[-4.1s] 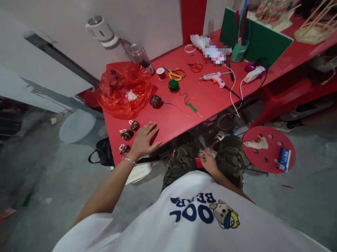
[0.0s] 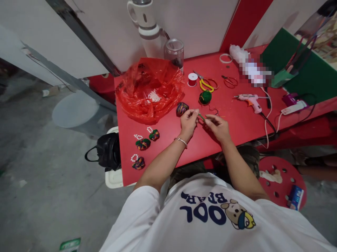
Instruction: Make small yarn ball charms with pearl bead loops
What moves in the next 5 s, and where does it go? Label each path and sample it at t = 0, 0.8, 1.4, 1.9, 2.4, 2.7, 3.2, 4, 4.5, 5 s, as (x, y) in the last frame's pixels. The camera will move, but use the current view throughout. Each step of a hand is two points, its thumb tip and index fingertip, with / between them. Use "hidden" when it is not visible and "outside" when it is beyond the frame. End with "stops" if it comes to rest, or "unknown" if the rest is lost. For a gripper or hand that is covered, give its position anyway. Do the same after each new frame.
green-handled crochet hook: (201, 118) (199, 123) (201, 124) (202, 123) (203, 124) (204, 124) (203, 124) (203, 125) (202, 130) (202, 130)
left hand: (199, 108)/(198, 114) (198, 107)/(197, 114) (201, 107)/(198, 115) (202, 107)/(199, 115) (203, 108)/(200, 114) (204, 108)/(201, 114) (203, 108)/(200, 114) (205, 110)/(202, 114) (203, 115)/(201, 114) (201, 116)/(201, 113)
right hand: (205, 121)/(204, 117) (219, 116)/(220, 113) (218, 117)/(217, 119) (216, 117)/(215, 112) (214, 118)/(211, 117) (215, 118)/(212, 117) (215, 118)/(211, 117) (219, 118)/(217, 115) (214, 116)/(216, 114) (211, 117)/(213, 113)

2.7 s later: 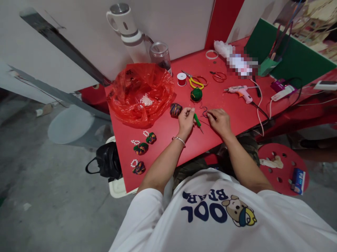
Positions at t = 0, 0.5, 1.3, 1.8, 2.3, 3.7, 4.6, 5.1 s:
long threaded needle: hidden hidden hidden hidden (206, 112) (206, 100) (211, 96) (196, 85)
left hand: (196, 105)/(193, 112) (195, 105)/(192, 111) (197, 107)/(195, 112) (196, 112)/(194, 111) (195, 114)/(194, 110) (203, 111)/(202, 110) (198, 110)/(200, 108) (181, 108)/(181, 103)
right hand: (208, 114)/(205, 113) (208, 114)/(205, 113) (212, 113)/(210, 111) (207, 112)/(209, 110) (204, 113)/(206, 109) (200, 107)/(202, 108) (206, 102)/(205, 104) (192, 85)/(200, 86)

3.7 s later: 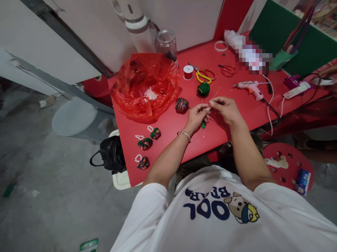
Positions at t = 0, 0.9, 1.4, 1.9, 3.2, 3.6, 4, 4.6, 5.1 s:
dark multicolored yarn ball: (182, 106) (182, 106) (182, 105) (180, 103) (180, 99) (180, 99) (180, 97) (191, 96) (190, 96)
long threaded needle: (215, 95) (220, 91) (204, 78) hidden hidden hidden hidden hidden hidden
left hand: (211, 107)/(209, 106) (205, 105)/(207, 104) (188, 104)/(188, 98) (182, 99)/(182, 97) (185, 100)/(178, 93) (174, 94)/(175, 94) (171, 91)/(174, 93) unknown
right hand: (208, 102)/(210, 104) (214, 97)/(213, 99) (200, 79)/(207, 80) (187, 86)/(192, 85) (185, 93)/(182, 92) (193, 104)/(189, 91) (191, 102)/(189, 104) (188, 104)/(190, 90) (187, 103)/(189, 91)

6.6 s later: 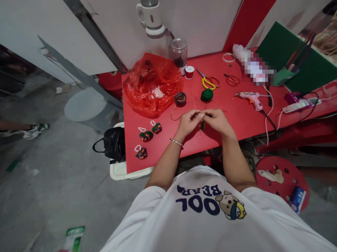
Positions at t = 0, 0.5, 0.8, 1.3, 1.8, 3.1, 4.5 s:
left hand: (203, 114)/(201, 116) (197, 108)/(193, 113) (193, 109)/(193, 111) (187, 93)/(187, 97) (219, 94)/(211, 93) (195, 111)/(193, 119) (203, 113)/(199, 110)
right hand: (199, 115)/(200, 119) (205, 117)/(198, 108) (225, 117)/(224, 116) (203, 91)/(203, 97) (213, 105)/(210, 94) (200, 116)/(193, 108) (209, 106)/(207, 110)

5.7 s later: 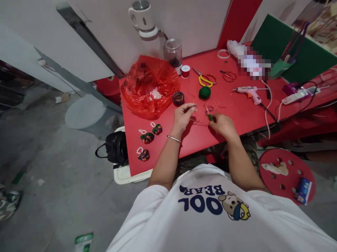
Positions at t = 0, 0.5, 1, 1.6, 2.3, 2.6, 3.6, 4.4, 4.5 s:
green-handled crochet hook: (212, 118) (216, 109) (212, 114) (213, 113) (214, 112) (222, 113) (218, 117) stops
left hand: (196, 107)/(195, 105) (196, 106)/(195, 106) (197, 103)/(194, 106) (199, 105)/(195, 107) (201, 106)/(196, 109) (200, 112)/(202, 112) (208, 111)/(200, 96) (213, 117)/(199, 96) (213, 117)/(198, 96)
right hand: (208, 120)/(209, 120) (213, 106)/(210, 107) (205, 111)/(201, 107) (202, 114)/(204, 113) (213, 98)/(206, 114) (221, 99)/(211, 113) (215, 108)/(207, 116) stops

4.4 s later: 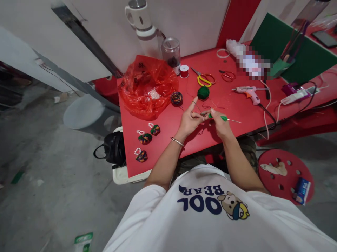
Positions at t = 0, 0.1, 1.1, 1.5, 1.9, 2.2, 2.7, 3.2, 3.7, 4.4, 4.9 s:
green-handled crochet hook: (219, 117) (218, 118) (218, 117) (219, 118) (219, 117) (219, 117) (216, 115) (204, 112) (201, 113) (209, 120) (211, 124)
left hand: (211, 117)/(197, 97) (211, 118)/(197, 96) (202, 115)/(203, 104) (207, 113)/(203, 102) (205, 113)/(203, 104) (206, 114)/(203, 104) (204, 111)/(199, 101) (191, 103)/(186, 94) (188, 103)/(186, 95) (194, 109)/(192, 102) (194, 114)/(195, 107)
right hand: (212, 108)/(206, 118) (211, 108)/(206, 118) (214, 108)/(208, 116) (214, 109)/(207, 116) (215, 107)/(209, 118) (215, 107)/(208, 117) (211, 106)/(204, 115) (197, 101)/(192, 110) (197, 109)/(191, 111) (201, 119)/(201, 117) (201, 122)/(203, 119)

